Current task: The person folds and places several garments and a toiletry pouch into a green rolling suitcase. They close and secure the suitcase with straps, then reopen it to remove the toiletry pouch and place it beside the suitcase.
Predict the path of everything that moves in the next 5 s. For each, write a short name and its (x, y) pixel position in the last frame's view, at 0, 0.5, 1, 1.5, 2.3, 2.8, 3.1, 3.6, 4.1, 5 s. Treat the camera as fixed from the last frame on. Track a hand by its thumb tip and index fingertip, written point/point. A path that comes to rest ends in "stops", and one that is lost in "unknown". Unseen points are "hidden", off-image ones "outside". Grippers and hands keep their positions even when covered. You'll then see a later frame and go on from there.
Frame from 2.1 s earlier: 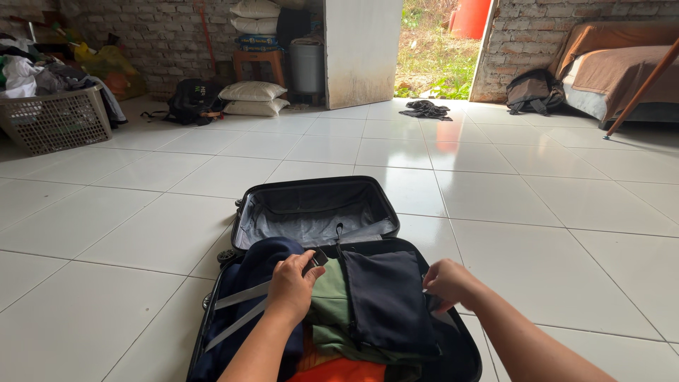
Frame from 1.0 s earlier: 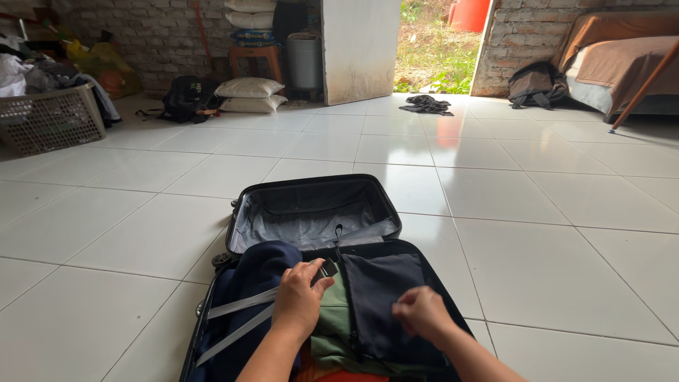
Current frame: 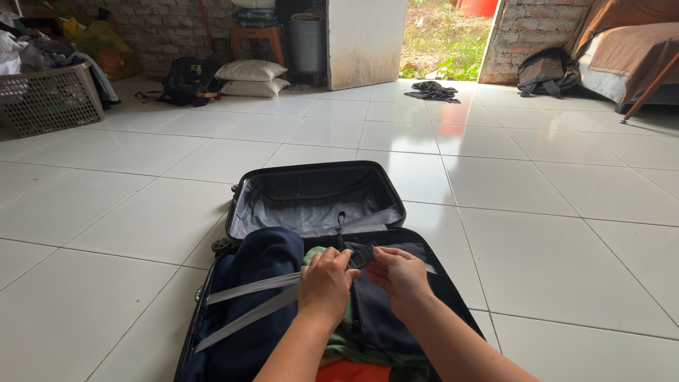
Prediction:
green hard-shell rolling suitcase: (324, 276) (324, 276) (324, 276) (327, 278) (375, 263) (386, 268) (385, 273) (385, 276) (359, 249) (404, 248)
left hand: (359, 272)/(349, 255) (356, 271)/(349, 257) (292, 279)/(278, 265) (212, 305)/(202, 283) (289, 332)/(269, 288) (395, 358)/(386, 327) (357, 356)/(356, 340) (270, 313)/(269, 318) (244, 278)/(195, 246) (320, 291)/(365, 265)
right hand: (377, 248)/(374, 249) (366, 252)/(361, 259) (353, 300)/(359, 283) (342, 332)/(345, 289) (400, 265)/(384, 243) (353, 268)/(343, 255) (314, 308)/(318, 316) (337, 293)/(331, 282) (434, 248)/(426, 241) (503, 208)/(473, 220)

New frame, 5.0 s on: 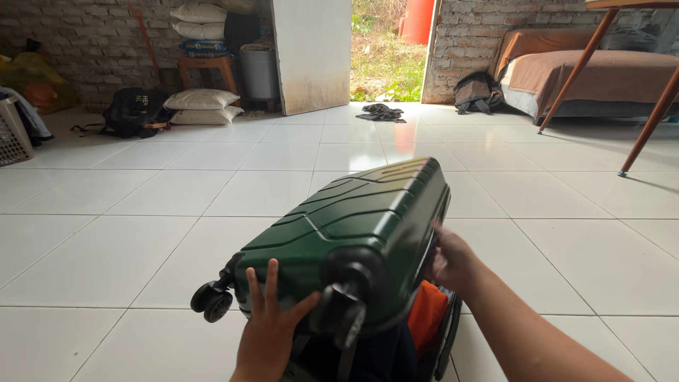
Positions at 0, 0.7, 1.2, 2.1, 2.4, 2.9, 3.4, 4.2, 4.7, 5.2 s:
green hard-shell rolling suitcase: (350, 265) (353, 278) (352, 277) (323, 286) (338, 273) (345, 273) (340, 277) (339, 268) (339, 262) (284, 264)
left hand: (276, 318)/(319, 287) (283, 322)/(316, 281) (265, 279)/(244, 277) (253, 339)/(241, 371) (309, 359)/(317, 352) (297, 356)/(295, 341) (307, 377)/(307, 378) (375, 372)/outside (353, 363)/(334, 353) (212, 351)/(215, 351)
right hand: (438, 218)/(415, 231) (403, 255)/(428, 232) (402, 254)/(445, 269) (318, 288)/(316, 256) (309, 340)/(305, 275) (340, 347)/(324, 278) (390, 367)/(330, 290) (389, 263)/(387, 239) (444, 274)/(450, 256) (346, 292)/(345, 310)

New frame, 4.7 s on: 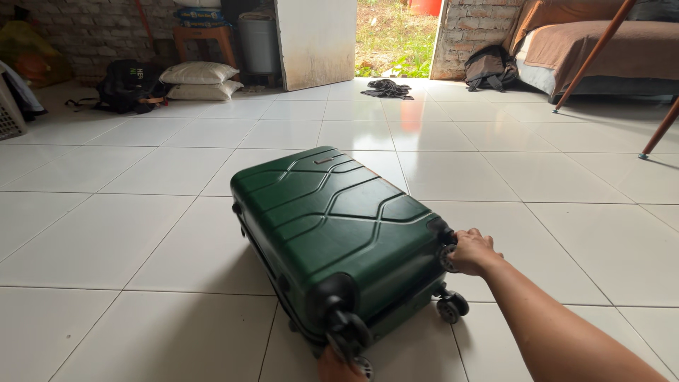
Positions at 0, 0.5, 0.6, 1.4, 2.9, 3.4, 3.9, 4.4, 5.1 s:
green hard-shell rolling suitcase: (339, 242) (281, 243) (269, 248) (274, 252) (258, 243) (267, 252) (277, 248) (271, 253) (268, 256)
left hand: (353, 346)/(333, 334) (206, 331)/(210, 331) (220, 338)/(223, 329) (234, 363)/(237, 358) (158, 292)/(167, 313) (126, 289)/(137, 300) (126, 287)/(132, 309) (153, 338)/(148, 335) (279, 342)/(284, 331)
right hand: (452, 256)/(458, 238) (347, 274)/(345, 293) (326, 277)/(321, 297) (252, 323)/(235, 341) (376, 248)/(370, 246) (389, 221)/(397, 221) (385, 230)/(404, 233) (384, 249)/(395, 257) (379, 246)/(382, 267)

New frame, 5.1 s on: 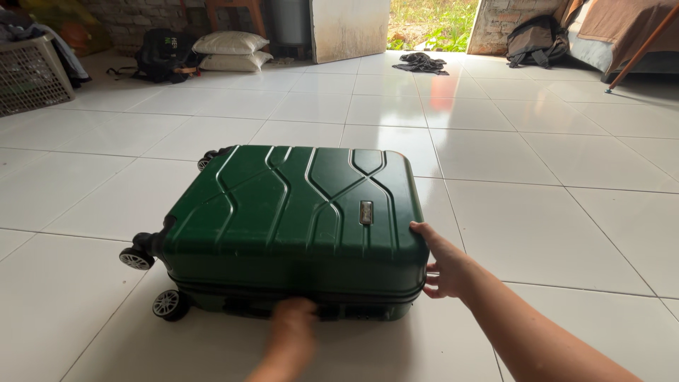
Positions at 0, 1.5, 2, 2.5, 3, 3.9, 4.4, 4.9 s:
green hard-shell rolling suitcase: (299, 228) (322, 218) (327, 221) (332, 219) (316, 208) (289, 222) (296, 223) (296, 223)
left hand: (306, 312)/(311, 301) (271, 335)/(276, 323) (346, 340)/(346, 334) (313, 348)/(332, 332) (236, 302)/(239, 286) (257, 324)/(259, 320) (268, 318)/(266, 317) (254, 319)/(253, 316)
right hand: (412, 225)/(413, 248) (307, 261)/(322, 284) (384, 225)/(434, 208) (408, 197)/(442, 191) (372, 215)/(396, 227) (389, 240)/(392, 246) (390, 274)/(387, 265) (406, 273)/(405, 277)

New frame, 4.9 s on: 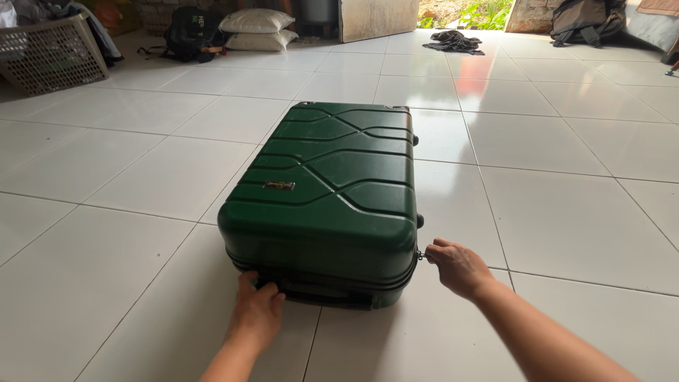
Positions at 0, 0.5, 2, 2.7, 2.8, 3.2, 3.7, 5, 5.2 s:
green hard-shell rolling suitcase: (324, 202) (322, 205) (320, 208) (318, 218) (317, 220) (311, 185) (331, 133) (322, 125) (325, 122)
left hand: (281, 294)/(280, 291) (298, 293)/(300, 293) (350, 318)/(349, 315) (294, 324)/(302, 303) (304, 321)/(307, 306) (305, 244)/(292, 234) outside outside outside
right hand: (436, 256)/(434, 260) (408, 299)/(410, 296) (369, 309)/(378, 313) (386, 301)/(395, 314) (398, 293)/(408, 305) (451, 168)/(473, 193) outside outside outside

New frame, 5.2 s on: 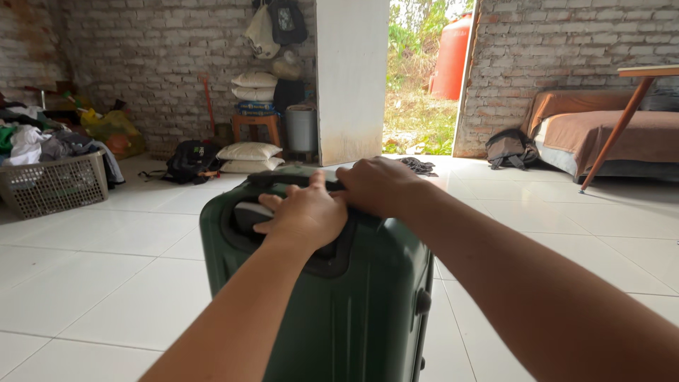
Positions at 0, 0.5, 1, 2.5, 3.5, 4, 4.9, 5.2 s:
green hard-shell rolling suitcase: (320, 281) (356, 268) (362, 262) (392, 273) (388, 273) (296, 285) (346, 349) (342, 350)
left hand: (341, 195)/(319, 171) (307, 182)/(307, 171) (341, 190)/(332, 189) (336, 181)/(347, 170) (355, 170)/(337, 165) (215, 202)/(200, 206) outside outside
right hand: (338, 195)/(353, 189) (341, 191)/(357, 194) (366, 186)/(357, 187) (388, 196)/(389, 187) (400, 179)/(408, 177) (240, 215)/(255, 213) outside (313, 368)/(302, 345)

